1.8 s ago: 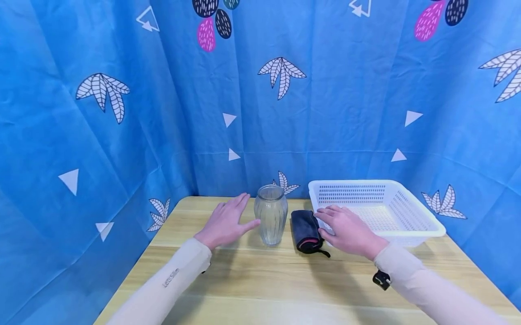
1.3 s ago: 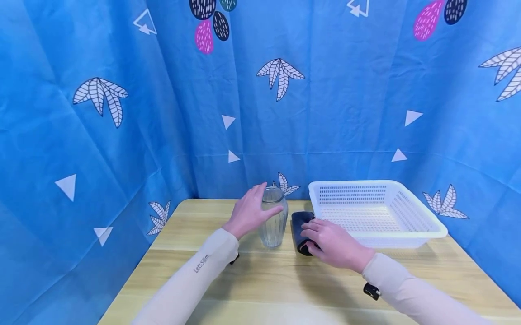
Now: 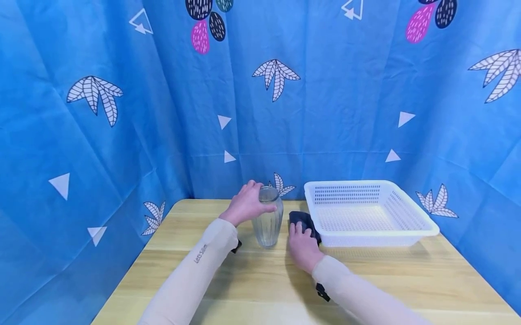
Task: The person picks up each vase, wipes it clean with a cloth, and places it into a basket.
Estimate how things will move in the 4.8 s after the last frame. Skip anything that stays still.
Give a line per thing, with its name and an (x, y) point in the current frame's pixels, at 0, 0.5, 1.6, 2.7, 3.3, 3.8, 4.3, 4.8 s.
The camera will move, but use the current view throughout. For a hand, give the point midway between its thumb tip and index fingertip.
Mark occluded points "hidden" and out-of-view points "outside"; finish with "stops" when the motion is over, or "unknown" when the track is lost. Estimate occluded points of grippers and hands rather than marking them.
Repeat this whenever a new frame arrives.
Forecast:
dark gray folded cloth: (303, 228) (298, 230) (284, 205) (286, 229) (288, 222) (284, 236) (282, 207) (282, 233)
right hand: (291, 234) (291, 233) (284, 199) (285, 221) (284, 212) (279, 223) (282, 202) (279, 221)

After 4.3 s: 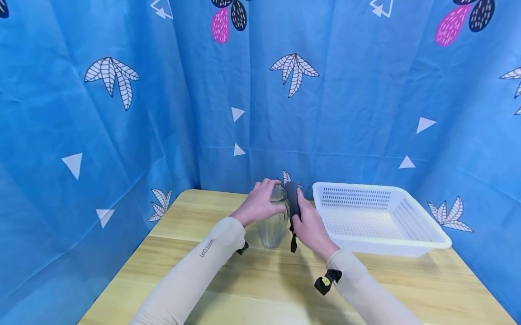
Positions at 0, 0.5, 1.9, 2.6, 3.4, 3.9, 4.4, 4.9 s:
dark gray folded cloth: (293, 206) (291, 232) (292, 220) (294, 227) (292, 221) (290, 238) (297, 215) (292, 220)
right hand: (293, 201) (287, 219) (291, 209) (292, 217) (290, 212) (288, 227) (295, 207) (291, 211)

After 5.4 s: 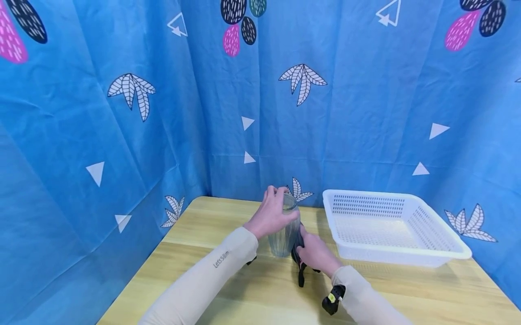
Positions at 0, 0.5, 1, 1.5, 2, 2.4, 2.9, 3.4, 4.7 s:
dark gray folded cloth: (299, 246) (303, 230) (301, 216) (300, 245) (303, 236) (303, 213) (302, 235) (301, 245) (301, 219)
right hand: (296, 235) (301, 221) (300, 209) (295, 236) (301, 226) (301, 208) (299, 225) (298, 233) (300, 218)

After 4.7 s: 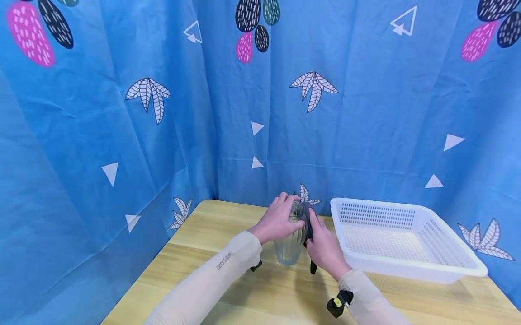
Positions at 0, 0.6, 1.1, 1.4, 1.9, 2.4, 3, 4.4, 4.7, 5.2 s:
dark gray folded cloth: (309, 226) (308, 244) (311, 244) (314, 235) (311, 233) (307, 255) (314, 221) (312, 242) (311, 222) (309, 240)
right hand: (307, 224) (303, 239) (306, 238) (311, 228) (308, 226) (305, 245) (313, 218) (311, 233) (309, 218) (307, 233)

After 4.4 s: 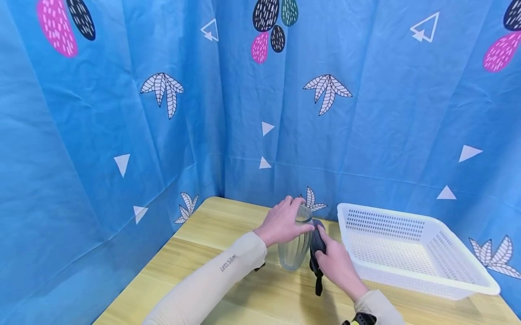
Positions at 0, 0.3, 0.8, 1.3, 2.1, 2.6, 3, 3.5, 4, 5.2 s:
dark gray folded cloth: (317, 246) (318, 226) (314, 244) (312, 261) (317, 227) (315, 251) (312, 265) (323, 247) (326, 226) (321, 249)
right hand: (317, 237) (317, 222) (313, 237) (311, 250) (316, 223) (312, 243) (310, 256) (320, 237) (322, 219) (319, 239)

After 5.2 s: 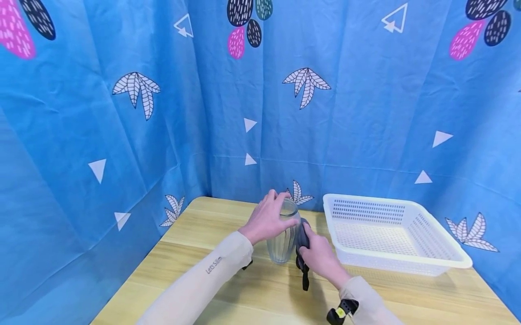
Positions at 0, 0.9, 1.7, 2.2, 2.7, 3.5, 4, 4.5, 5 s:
dark gray folded cloth: (303, 244) (300, 239) (304, 246) (303, 218) (299, 247) (308, 237) (307, 228) (302, 256) (309, 240)
right hand: (301, 235) (298, 231) (302, 236) (300, 216) (297, 238) (305, 226) (304, 221) (299, 247) (305, 230)

